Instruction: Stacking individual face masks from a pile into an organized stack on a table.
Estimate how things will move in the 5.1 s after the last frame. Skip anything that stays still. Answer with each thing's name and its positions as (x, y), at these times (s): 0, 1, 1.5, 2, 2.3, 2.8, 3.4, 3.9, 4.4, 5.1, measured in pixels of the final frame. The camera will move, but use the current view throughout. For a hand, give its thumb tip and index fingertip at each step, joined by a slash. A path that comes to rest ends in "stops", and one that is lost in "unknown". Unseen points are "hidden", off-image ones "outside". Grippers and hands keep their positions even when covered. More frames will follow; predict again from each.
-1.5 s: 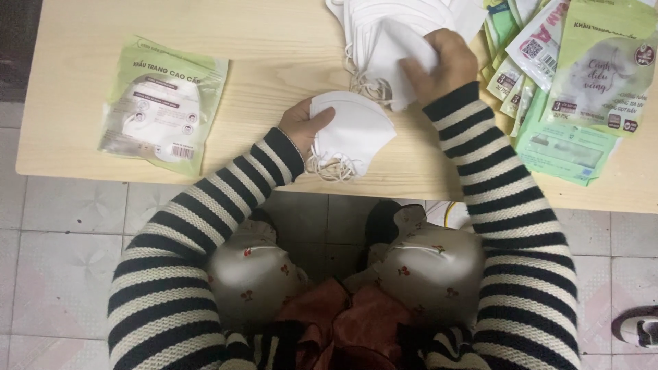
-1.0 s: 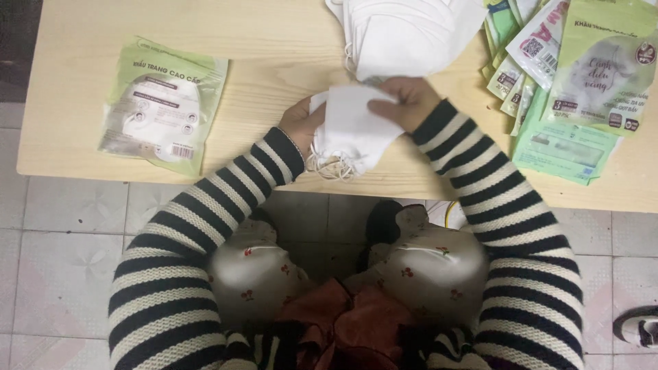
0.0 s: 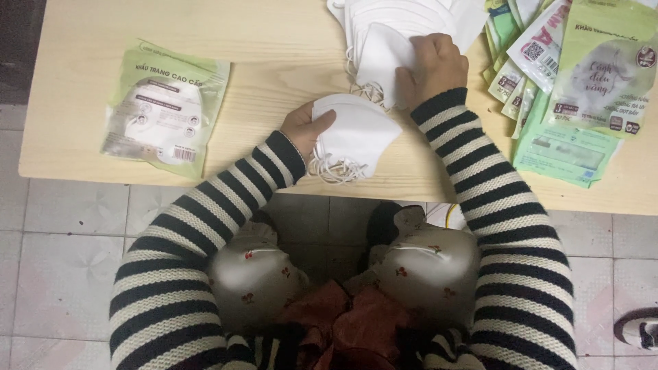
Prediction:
stack of white face masks: (352, 134) (346, 139) (350, 134) (348, 139) (345, 149) (344, 146) (346, 138) (346, 137) (338, 139) (350, 131)
white face mask: (387, 62) (353, 128) (354, 127) hidden hidden hidden hidden hidden hidden hidden
white face mask: hidden (392, 66) (388, 67) (383, 72) (360, 118) (350, 130) (348, 123) (348, 121) hidden hidden
white face mask: hidden hidden hidden hidden hidden hidden hidden (407, 96) (384, 99) (358, 123)
left hand: (334, 113)/(339, 99) (339, 109)/(338, 100) (334, 112)/(340, 100) (333, 110)/(341, 100) (337, 106)/(338, 101) (326, 93)/(327, 100) (324, 99)/(327, 95) (316, 96)/(324, 97) (315, 98)/(328, 98) (334, 111)/(333, 95)
right hand: (405, 69)/(414, 42) (361, 104)/(367, 105) (407, 72)/(426, 31) (416, 52)/(417, 56) (379, 95)/(379, 90) (365, 112)/(365, 106) (384, 136)/(371, 113) (424, 105)/(416, 78) (412, 92)/(405, 105) (401, 75)/(421, 37)

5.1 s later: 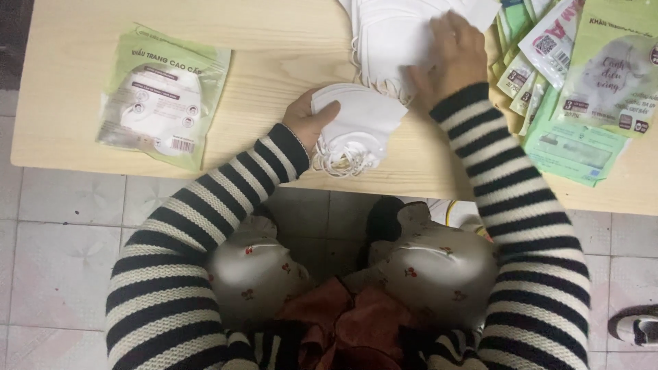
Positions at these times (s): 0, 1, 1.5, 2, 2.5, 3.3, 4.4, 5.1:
stack of white face masks: (354, 125) (352, 138) (357, 132) (356, 132) (357, 131) (356, 129) (369, 126) (365, 130)
white face mask: (399, 49) (370, 116) (363, 124) hidden hidden hidden hidden hidden
white face mask: hidden (395, 42) (395, 42) (392, 43) (396, 42) (412, 57) (379, 114) hidden
left hand: (338, 104)/(337, 86) (333, 109)/(342, 99) (338, 104)/(346, 97) (337, 104)/(343, 96) (339, 104)/(345, 96) (330, 92)/(330, 81) (339, 89)/(356, 82) (338, 97)/(353, 91)
right hand: (409, 68)/(431, 27) (389, 96)/(395, 94) (392, 69)/(401, 52) (403, 60)/(427, 6) (407, 58)/(427, 37) (435, 58)/(451, 37) (405, 61)/(423, 30) (417, 52)/(423, 51)

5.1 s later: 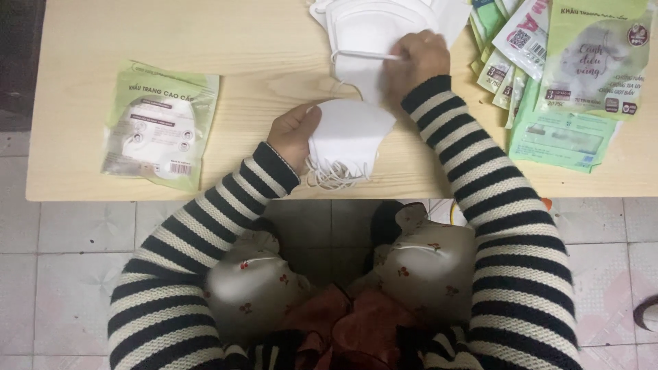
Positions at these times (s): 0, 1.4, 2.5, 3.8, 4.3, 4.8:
stack of white face masks: (347, 138) (347, 138) (344, 141) (340, 150) (345, 140) (350, 136)
white face mask: (368, 57) (351, 129) hidden hidden hidden hidden
white face mask: hidden (369, 45) (347, 122) hidden hidden hidden
white face mask: hidden hidden (370, 38) (372, 89) (351, 125) (354, 126)
right hand: (392, 60)/(397, 58) (391, 56)/(406, 23) (370, 106)/(376, 104) (405, 69)/(409, 74) (379, 105)/(384, 103) (376, 55)/(394, 13)

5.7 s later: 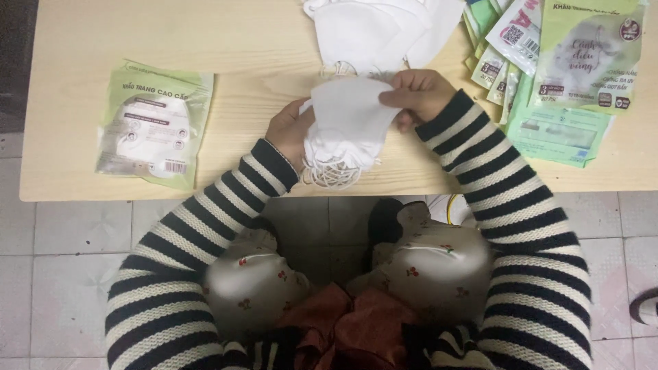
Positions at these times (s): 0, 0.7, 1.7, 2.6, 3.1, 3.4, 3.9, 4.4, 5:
white face mask: (352, 33) (355, 32) (360, 32) (355, 127) (359, 129) (360, 129) (361, 130) (361, 130) hidden
white face mask: hidden hidden hidden (382, 37) (375, 35) (377, 34) (371, 44) (394, 31) (362, 120)
left hand: (319, 106)/(320, 97) (323, 113)/(325, 96) (324, 114)/(327, 100) (323, 117)/(310, 87) (328, 125)/(337, 120) (329, 126)/(338, 119) (331, 126)/(339, 120) (331, 126)/(340, 120) (325, 95)/(331, 111)
right hand: (380, 96)/(387, 98) (369, 50)/(389, 11) (385, 32)/(387, 31) (380, 116)/(384, 116) (392, 51)/(408, 16) (394, 49)/(415, 16) (390, 50)/(403, 25) (412, 19)/(418, 9) (377, 100)/(377, 97)

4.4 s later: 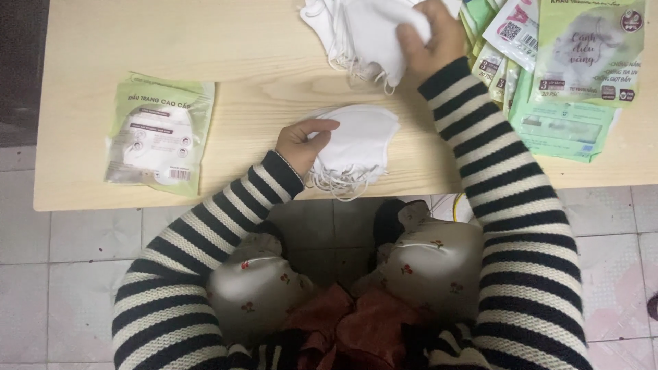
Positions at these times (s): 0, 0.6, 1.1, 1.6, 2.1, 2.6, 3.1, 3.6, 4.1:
stack of white face masks: (353, 144) (350, 143) (347, 147) (348, 141) (351, 137) (355, 131) (352, 136) (351, 137) (355, 133)
white face mask: (385, 37) (356, 125) (368, 113) (354, 125) (355, 125) (360, 119) hidden hidden hidden
white face mask: hidden hidden hidden (371, 43) (375, 37) (376, 34) (381, 46) (356, 119) (358, 123)
left hand: (329, 131)/(336, 125) (319, 102)/(327, 117) (328, 110)/(335, 115) (316, 105)/(328, 111) (326, 118)/(332, 107) (328, 119)/(340, 106) (320, 112)/(336, 107) (317, 105)/(334, 109) (321, 110)/(337, 114)
right hand: (402, 25)/(408, 14) (371, 105)/(372, 102) (394, 90)/(393, 89) (379, 101)/(377, 114) (394, 47)/outside (399, 36)/(418, 12) (414, 31)/(415, 21) (381, 104)/(386, 104) (392, 47)/(411, 18)

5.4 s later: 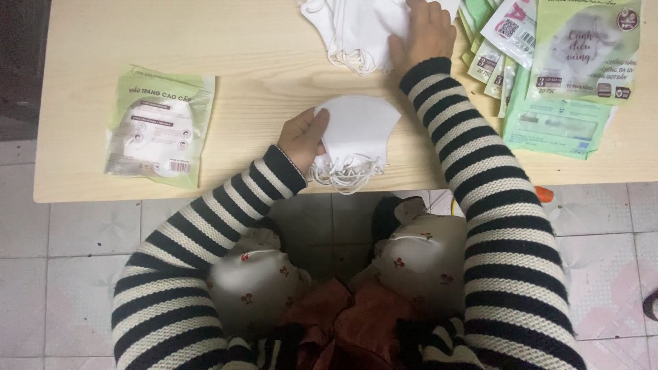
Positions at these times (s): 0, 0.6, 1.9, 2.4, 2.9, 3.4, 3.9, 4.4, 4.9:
stack of white face masks: (355, 136) (352, 147) (357, 138) (352, 150) (350, 141) (355, 139) (355, 138) (349, 153) (352, 146)
white face mask: (372, 29) (379, 76) (362, 128) hidden hidden hidden hidden hidden hidden
white face mask: hidden hidden (367, 27) (365, 94) (352, 127) (359, 129) hidden hidden hidden
white face mask: hidden hidden hidden hidden (368, 29) (365, 25) (367, 24) (384, 98) (367, 134)
left hand: (324, 111)/(337, 120) (322, 113)/(338, 117) (326, 114)/(327, 136) (323, 115)/(318, 137) (318, 108)/(327, 112) (325, 115)/(336, 113) (334, 131)/(335, 103) (329, 131)/(343, 118) (330, 116)/(338, 113)
right hand: (395, 36)/(410, 5) (408, 55)/(410, 61) (400, 42)/(402, 40) (396, 78)/(389, 53) (380, 130)/(373, 109) (388, 32)/(399, 8) (393, 7)/(401, 10) (410, 60)/(413, 54) (385, 102)/(389, 99)

